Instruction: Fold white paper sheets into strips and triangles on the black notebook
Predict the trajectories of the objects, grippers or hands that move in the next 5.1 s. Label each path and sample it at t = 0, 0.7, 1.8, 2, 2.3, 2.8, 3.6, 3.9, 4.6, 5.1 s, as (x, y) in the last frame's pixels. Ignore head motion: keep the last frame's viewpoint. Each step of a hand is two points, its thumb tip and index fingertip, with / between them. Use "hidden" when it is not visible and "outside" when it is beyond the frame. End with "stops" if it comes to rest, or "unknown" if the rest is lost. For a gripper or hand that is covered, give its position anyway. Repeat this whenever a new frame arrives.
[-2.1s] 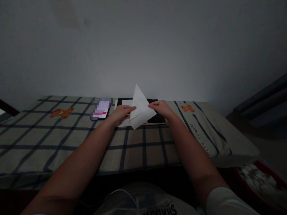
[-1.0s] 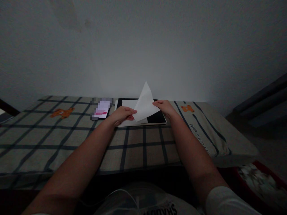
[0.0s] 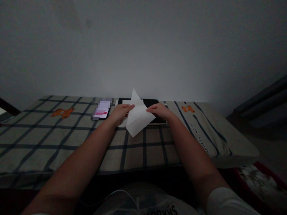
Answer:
folded pointed white paper: (139, 116) (140, 119) (139, 126) (140, 127) (140, 127) (139, 129) (139, 130) (140, 126) (151, 114) (155, 115)
left hand: (135, 106)/(135, 109) (137, 109)/(136, 112) (137, 108)/(137, 110) (138, 109)/(137, 110) (137, 109)/(136, 110) (136, 107)/(135, 107) (135, 105)/(134, 105) (133, 103)/(133, 103) (132, 123)/(133, 118) (127, 122)/(127, 120)
right hand: (146, 111)/(146, 113) (145, 108)/(145, 110) (143, 111)/(143, 112) (142, 111)/(143, 112) (142, 112)/(143, 113) (141, 113)/(141, 113) (139, 115)/(141, 115) (142, 113)/(142, 112) (153, 106)/(150, 104) (131, 124)/(132, 124)

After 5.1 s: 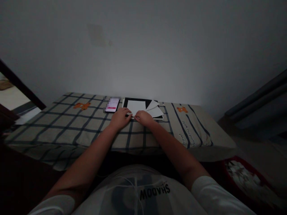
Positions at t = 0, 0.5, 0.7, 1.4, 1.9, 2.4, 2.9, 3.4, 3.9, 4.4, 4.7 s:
flat white paper sheet: (136, 107) (134, 104) (134, 105) (118, 94) (114, 98) (128, 107) (129, 107) hidden hidden hidden hidden
black notebook: (147, 105) (147, 105) (147, 105) (147, 105) (139, 103) (140, 103) (139, 104) (137, 100) stops
left hand: (132, 115)/(132, 113) (135, 108)/(133, 113) (130, 109)/(130, 114) (115, 105)/(116, 109) (112, 110)/(115, 113) (130, 113)/(129, 112) (132, 118)/(131, 117) (130, 115)/(131, 114) (133, 113)/(133, 114) (143, 114)/(141, 109) (143, 107)/(142, 102)
right hand: (135, 117)/(135, 118) (133, 112)/(132, 112) (131, 114)/(131, 113) (131, 118)/(131, 117) (139, 108)/(137, 108) (138, 109)/(136, 109) (135, 110)/(134, 110) (132, 116)/(132, 117) (152, 99)/(151, 96) (156, 104)/(157, 102) (154, 104)/(153, 100)

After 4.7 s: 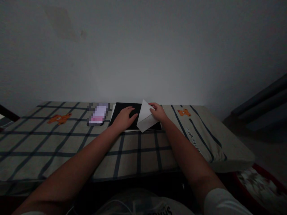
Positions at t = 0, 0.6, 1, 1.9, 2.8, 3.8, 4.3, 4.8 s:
folded pointed white paper: (146, 117) (137, 116) (136, 118) (136, 118) (135, 125) (138, 125) (138, 127) (138, 128)
left hand: (138, 114)/(136, 109) (135, 110)/(134, 113) (134, 111)/(134, 113) (134, 112)/(132, 114) (134, 111)/(134, 113) stops
right hand: (151, 109)/(149, 104) (144, 112)/(144, 107) (144, 112)/(144, 112) (144, 114)/(143, 114) (142, 116)/(143, 116) stops

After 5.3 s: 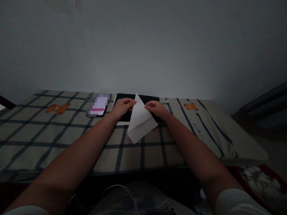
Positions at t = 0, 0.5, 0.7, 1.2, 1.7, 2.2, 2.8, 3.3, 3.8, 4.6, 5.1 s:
folded pointed white paper: (140, 121) (141, 121) (140, 121) (142, 122) (142, 122) (143, 123) (144, 119) (141, 114) (142, 113) (141, 111) (141, 109)

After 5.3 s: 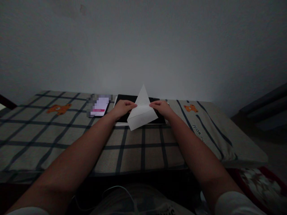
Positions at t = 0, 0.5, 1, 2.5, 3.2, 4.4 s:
folded pointed white paper: (142, 110) (143, 110) (145, 108) (147, 104) stops
right hand: (150, 106)/(149, 106) (151, 105)/(150, 105) (152, 103)/(150, 104) (154, 101)/(154, 101) stops

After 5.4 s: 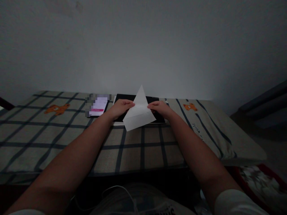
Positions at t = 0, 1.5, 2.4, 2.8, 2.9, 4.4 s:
folded pointed white paper: (139, 112) (139, 124) (140, 133) (141, 134) (141, 134) (142, 108)
left hand: (135, 105)/(136, 107) (139, 108)/(138, 110) (141, 108)/(140, 109) (141, 107)/(140, 109) (141, 106)/(140, 108) (136, 104)/(136, 107)
right hand: (147, 107)/(147, 108) (144, 109)/(144, 109) (142, 111)/(144, 111) (142, 112)/(143, 112) (142, 112)/(142, 112) (148, 103)/(149, 105)

